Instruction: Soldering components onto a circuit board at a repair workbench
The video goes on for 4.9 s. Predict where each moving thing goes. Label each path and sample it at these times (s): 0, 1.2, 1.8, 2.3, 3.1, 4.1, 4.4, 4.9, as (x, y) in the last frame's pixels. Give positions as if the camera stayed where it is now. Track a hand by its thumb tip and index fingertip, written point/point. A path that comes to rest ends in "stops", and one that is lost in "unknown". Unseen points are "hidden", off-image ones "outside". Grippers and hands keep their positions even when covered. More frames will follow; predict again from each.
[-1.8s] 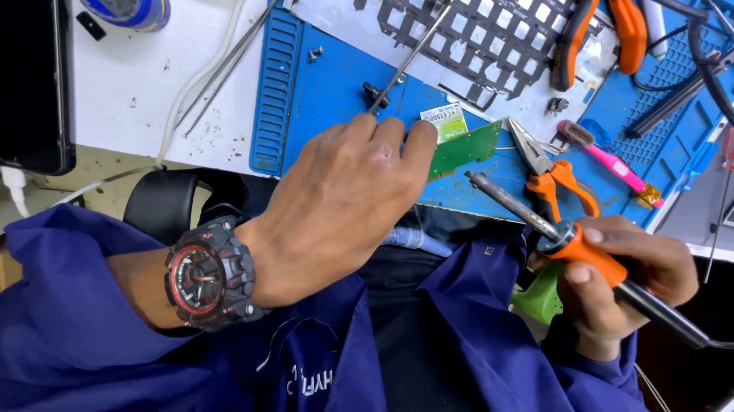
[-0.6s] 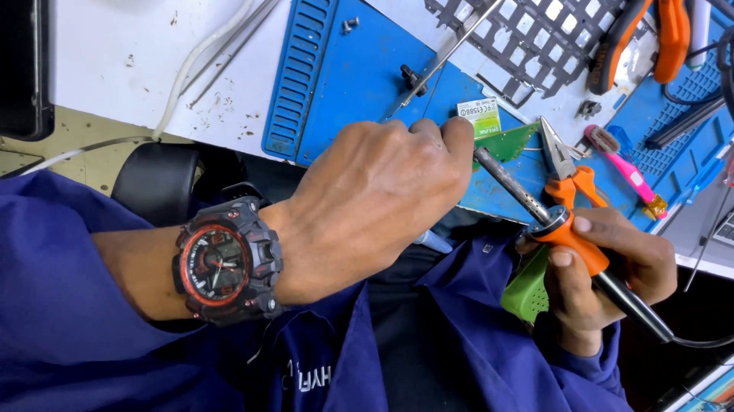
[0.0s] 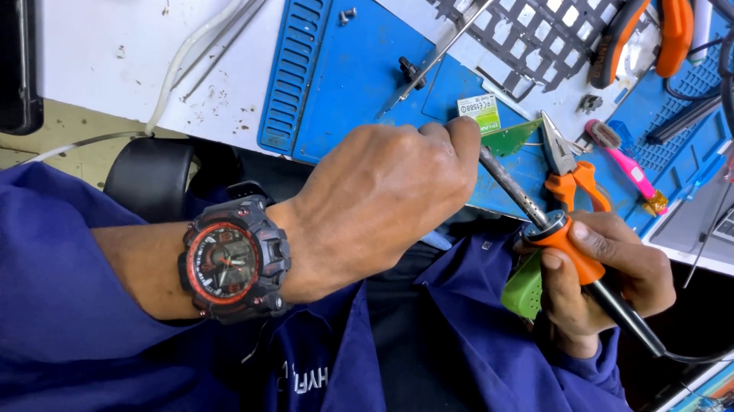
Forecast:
orange and black soldering iron: (567, 244) (562, 243) (562, 247) (562, 246) (585, 230) (566, 245) (565, 245) (573, 239)
left hand: (385, 158)/(436, 166) (423, 148)/(433, 170) (389, 167)/(436, 154) (393, 165)/(445, 136) (445, 143)/(434, 163) (418, 151)/(441, 148) (421, 151)/(440, 152) (423, 157)/(451, 133)
right hand: (552, 249)/(589, 238) (549, 251)/(587, 240) (559, 252)/(597, 248) (555, 255)/(592, 242) (586, 237)/(613, 224) (562, 255)/(603, 249) (562, 251)/(595, 241) (568, 254)/(598, 234)

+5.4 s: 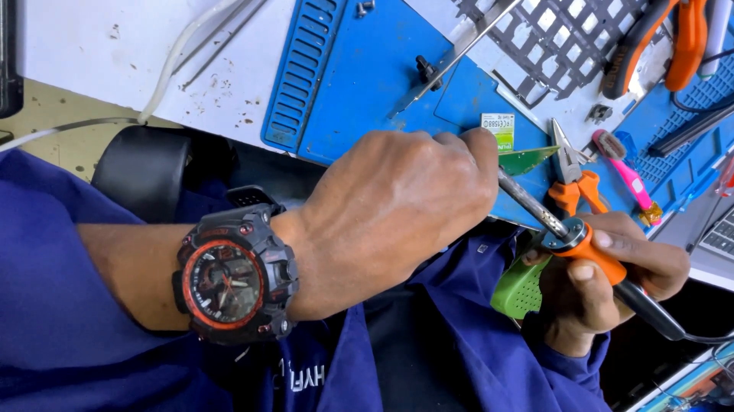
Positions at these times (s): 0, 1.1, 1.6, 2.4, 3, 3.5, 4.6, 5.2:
orange and black soldering iron: (583, 247) (593, 236) (590, 248) (583, 240) (596, 236) (583, 248) stops
left hand: (440, 160)/(468, 135) (468, 152)/(457, 167) (422, 153)/(452, 171) (437, 155)/(453, 163) (453, 150)/(450, 178) (439, 159)/(465, 140) (427, 162)/(457, 167) (443, 159)/(460, 160)
right hand: (577, 262)/(611, 244) (596, 251)/(620, 235) (587, 261)/(616, 243) (576, 250)/(610, 237) (586, 249)/(624, 232) (582, 255)/(611, 238) (595, 265)/(626, 247) (584, 257)/(618, 246)

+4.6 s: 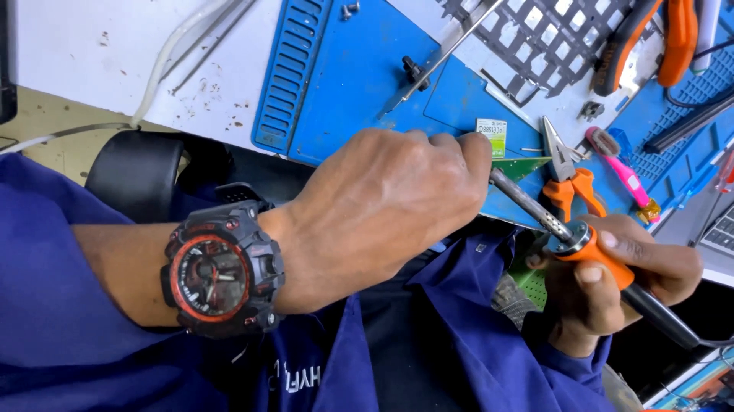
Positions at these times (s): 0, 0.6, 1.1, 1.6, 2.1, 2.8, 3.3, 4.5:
orange and black soldering iron: (586, 247) (581, 247) (580, 256) (672, 278) hidden hidden hidden hidden
green circuit board: (514, 168) (513, 165) (516, 163) (510, 170) (504, 185) (502, 193) (501, 195) (586, 255)
small metal shield with green and white label: (492, 135) (490, 132) (494, 132) (494, 134) (504, 147) (488, 153) (490, 157) (592, 235)
left hand: (419, 163)/(448, 168) (435, 159)/(451, 161) (445, 151)/(445, 166) (388, 169)/(451, 158) (423, 180)/(438, 179) (402, 185)/(424, 192) (395, 191)/(431, 186) (518, 188)/(503, 217)
right hand: (588, 262)/(619, 244) (577, 255)/(611, 243) (565, 266)/(610, 252) (682, 284)/(699, 262) unknown

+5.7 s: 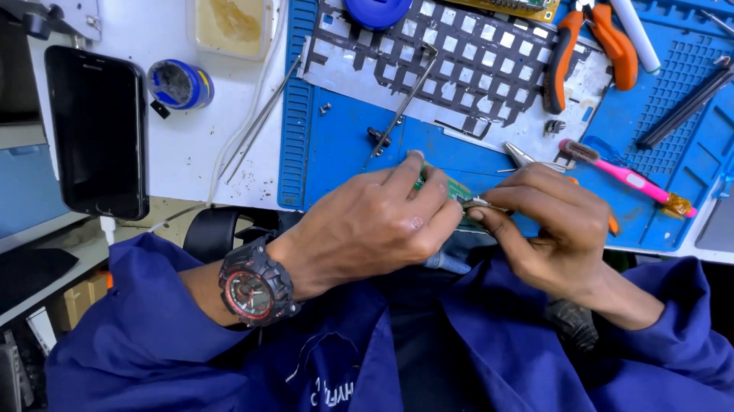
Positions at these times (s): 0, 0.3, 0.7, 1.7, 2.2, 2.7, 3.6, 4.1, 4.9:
orange and black soldering iron: hidden hidden hidden hidden hidden outside outside (549, 285) (572, 273)
green circuit board: (456, 197) (478, 217) (478, 206) (474, 217) (470, 224) (465, 230) (484, 208) (469, 176) (493, 190)
small metal shield with green and white label: (475, 204) (485, 200) (481, 192) (471, 206) hidden hidden (473, 191) (470, 159) (480, 185)
left hand: (446, 193)/(428, 210) (433, 181)/(422, 217) (476, 211)/(446, 191) (451, 211)/(439, 208) (443, 218)/(456, 199) (438, 227)/(439, 224) (459, 204)/(454, 195) (454, 156)/(448, 163) (459, 185)/(451, 194)
right hand: (475, 202)/(482, 208) (481, 205)/(491, 198) (485, 198)/(485, 182) outside unknown

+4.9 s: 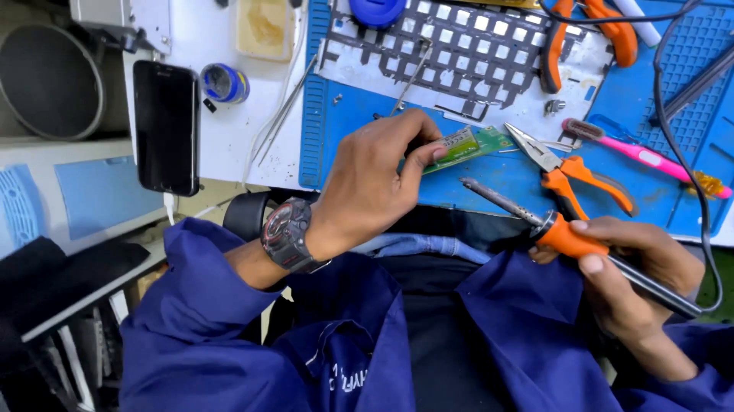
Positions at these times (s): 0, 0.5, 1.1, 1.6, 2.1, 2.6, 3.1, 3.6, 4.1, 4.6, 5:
orange and black soldering iron: (568, 238) (557, 228) (543, 234) (536, 233) (525, 242) (526, 237) (505, 247) (506, 246) (506, 248) (504, 252) (514, 259)
green circuit board: (470, 148) (462, 146) (460, 147) (458, 151) (458, 148) (455, 147) (456, 147) (456, 148) (456, 148) (452, 151) (453, 166)
left hand: (438, 144)/(433, 153) (447, 138)/(438, 143) (451, 140)/(449, 134) (447, 138)/(437, 143) (453, 135)/(440, 136) (448, 132)/(436, 134) (447, 133)/(437, 133) (443, 135)/(435, 133) (445, 135)/(435, 135) (442, 130)/(430, 135) (455, 135)/(440, 136)
right hand: (586, 254)/(586, 223) (563, 248)/(555, 220) (552, 262)/(542, 231) (541, 262)/(538, 228) (520, 269)/(518, 246) (528, 270)/(523, 241) (494, 272)/(491, 259) (494, 269)/(489, 260) (492, 268)/(488, 261) (493, 275)/(489, 267) (516, 283)/(495, 269)

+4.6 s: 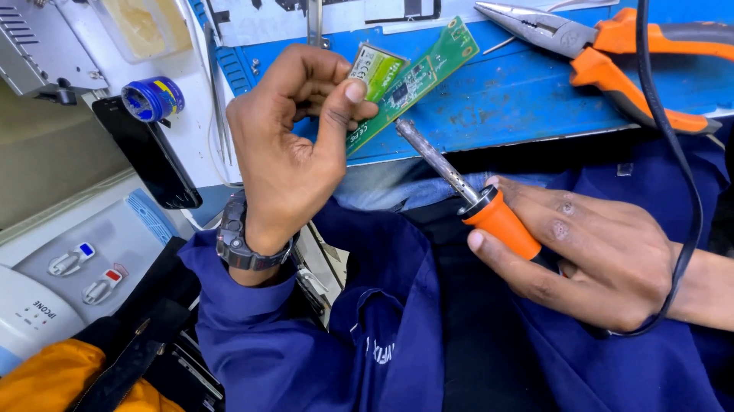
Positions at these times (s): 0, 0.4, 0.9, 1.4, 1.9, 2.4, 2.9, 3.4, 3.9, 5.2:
orange and black soldering iron: (500, 222) (514, 231) outside hidden outside outside outside outside outside outside
green circuit board: (414, 82) (422, 103) stops
small metal shield with green and white label: (376, 72) (381, 71) (338, 106) hidden hidden hidden hidden hidden hidden hidden
left hand: (355, 77)/(347, 88) (363, 83)/(357, 87) (324, 131)/(326, 124) (353, 147)/(348, 135) (307, 151)/(327, 161) (309, 155)/(327, 151) (310, 155)/(330, 150) (318, 149)/(334, 142) (301, 167)/(322, 146) (322, 142)/(337, 135)
right hand: (497, 250)/(480, 245) (527, 260)/(493, 244) outside unknown

